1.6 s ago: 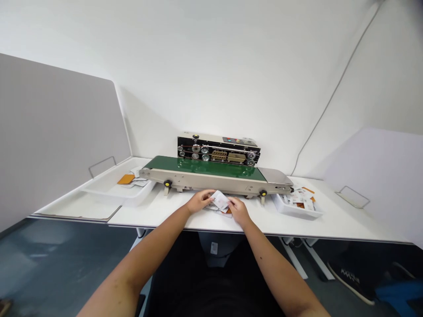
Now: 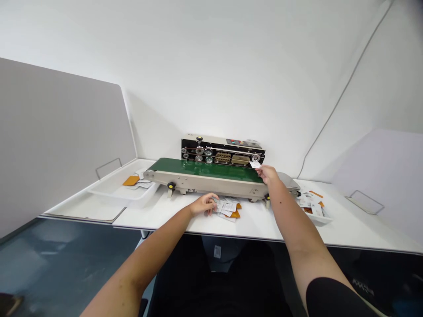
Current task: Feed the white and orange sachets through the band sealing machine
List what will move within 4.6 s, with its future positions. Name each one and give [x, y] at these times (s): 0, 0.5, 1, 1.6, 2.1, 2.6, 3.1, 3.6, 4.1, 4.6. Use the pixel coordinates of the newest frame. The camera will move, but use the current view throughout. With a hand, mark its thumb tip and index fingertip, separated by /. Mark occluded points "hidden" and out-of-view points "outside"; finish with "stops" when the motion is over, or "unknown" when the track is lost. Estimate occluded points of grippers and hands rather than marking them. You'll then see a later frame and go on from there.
white sachet: [255, 165] [237, 165] [237, 165] [237, 165] [237, 165] [237, 165] [237, 165] hidden hidden hidden
white sachet: hidden hidden [219, 205] [218, 201] [220, 204] [219, 209] [220, 201] [248, 172] [256, 165] [244, 164]
left hand: [217, 205]/[218, 201] [216, 215]/[221, 202] [216, 204]/[219, 201] [215, 197]/[217, 196] [217, 202]/[217, 195] [218, 205]/[216, 198] [216, 200]/[214, 196] [218, 204]/[216, 200] [218, 210]/[220, 205] [215, 211]/[220, 203]
right hand: [259, 167]/[260, 165] [218, 211]/[216, 200] [221, 210]/[220, 200] [223, 206]/[224, 194] [226, 203]/[222, 200] [226, 205]/[221, 202] [229, 203]/[229, 198] [251, 180]/[249, 178] [261, 167]/[261, 167] [221, 208]/[218, 198]

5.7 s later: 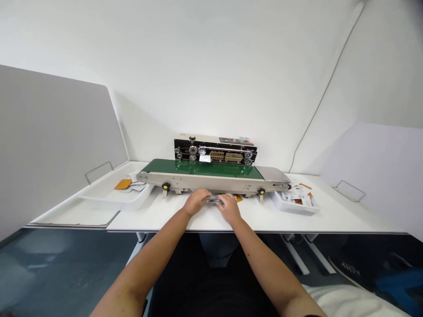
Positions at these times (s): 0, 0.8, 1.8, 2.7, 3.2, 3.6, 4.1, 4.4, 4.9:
white sachet: [213, 200] [214, 201] [240, 163] [187, 160] [187, 160] [187, 160] [187, 160] [187, 160] hidden
white sachet: hidden hidden [214, 206] [211, 208] [230, 182] [245, 162] [227, 162] stops
white sachet: hidden hidden hidden hidden [228, 205] [228, 205] [223, 207] [225, 208] [214, 210]
left hand: [210, 197]/[213, 197] [213, 208]/[215, 204] [212, 213]/[215, 203] [208, 201]/[207, 199] [205, 200]/[207, 194] [205, 201]/[207, 195] [206, 202]/[207, 198] [207, 201]/[207, 200] [209, 206]/[212, 199]
right hand: [218, 202]/[215, 198] [218, 202]/[214, 202] [251, 163]/[252, 163] [219, 204]/[217, 203] unknown

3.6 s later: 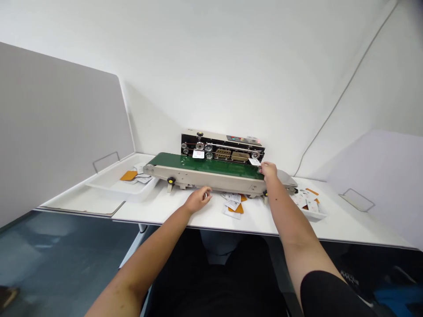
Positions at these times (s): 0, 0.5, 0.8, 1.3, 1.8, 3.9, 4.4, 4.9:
white sachet: [254, 162] [240, 160] [240, 160] [240, 160] [240, 160] hidden hidden hidden
white sachet: [232, 204] [227, 205] [229, 207] [219, 207] [215, 209] [267, 162] [246, 162] [183, 154]
left hand: [210, 197]/[211, 192] [211, 199]/[212, 195] [211, 198]/[212, 197] [214, 204]/[216, 197] [214, 200]/[213, 197] [216, 203]/[215, 198] stops
right hand: [260, 163]/[261, 162] [225, 206]/[224, 198] [233, 201]/[229, 200] [220, 199]/[217, 197] [219, 201]/[218, 195] [267, 165]/[267, 164] [251, 162]/[252, 163] [229, 207]/[230, 200]

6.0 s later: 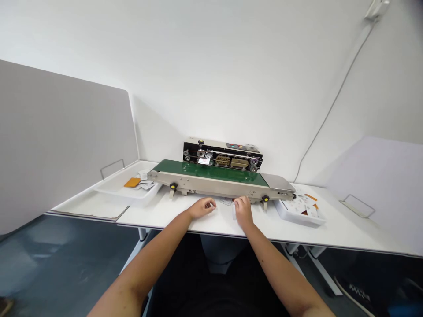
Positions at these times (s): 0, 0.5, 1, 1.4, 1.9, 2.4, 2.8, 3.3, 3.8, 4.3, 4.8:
white sachet: [235, 211] [212, 201] [216, 197] [216, 202] [218, 194] [266, 165] [253, 166] [230, 165] stops
orange sachet: [229, 208] [229, 208] [229, 208] [229, 208] [229, 208] [229, 208] [229, 208] [229, 208] [224, 209] [219, 207] [218, 198]
left hand: [215, 209]/[215, 207] [214, 206]/[212, 206] [213, 200]/[213, 195] [214, 200]/[211, 196] [213, 199]/[209, 197] [216, 207]/[215, 204] [215, 206]/[215, 204] [216, 209]/[216, 205] [215, 205]/[216, 201] [217, 207]/[215, 208] [216, 204]/[213, 201]
right hand: [236, 202]/[233, 204] [215, 197]/[213, 197] unknown

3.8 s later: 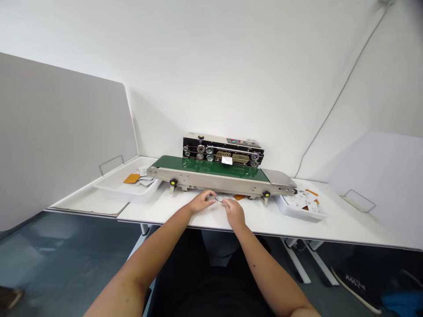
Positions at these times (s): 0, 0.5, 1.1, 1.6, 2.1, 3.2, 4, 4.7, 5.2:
orange sachet: [225, 206] [219, 204] [219, 195] [249, 170] [257, 164] [194, 157] stops
white sachet: hidden hidden hidden hidden hidden hidden [220, 198] [225, 196] [232, 192]
right hand: [225, 203]/[220, 202] [224, 198]/[221, 198] [219, 201]/[219, 200] [255, 177]/[254, 176] [259, 165]/[264, 165] [219, 201]/[227, 193] [224, 200]/[221, 195] [228, 197]/[229, 198] [235, 193]/[236, 196]

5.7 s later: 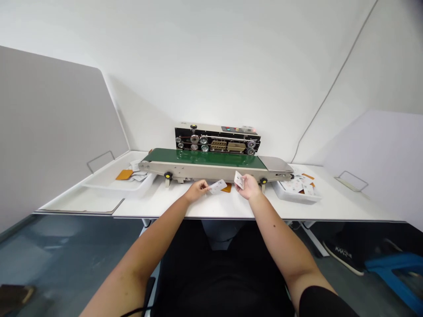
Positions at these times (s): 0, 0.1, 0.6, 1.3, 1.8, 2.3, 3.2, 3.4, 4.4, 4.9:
white sachet: [239, 180] [237, 177] [257, 154] [172, 148] [172, 148] [172, 148] [172, 148] [172, 148] hidden hidden
white sachet: [217, 186] [218, 187] [217, 187] [214, 188] [221, 192] [218, 192] [252, 156] [260, 155] [231, 151] [231, 151]
orange sachet: [227, 188] [227, 188] [227, 188] [227, 188] [227, 188] [227, 188] [227, 188] [227, 188] [218, 188] [215, 215]
right hand: [241, 175]/[239, 175] [240, 174]/[239, 169] [260, 149]/[262, 148] [227, 186]/[226, 186] [227, 195]/[225, 190] [226, 193]/[225, 190] [253, 160]/[253, 157] [262, 155]/[263, 153] [218, 203]/[216, 190] [225, 206]/[221, 206]

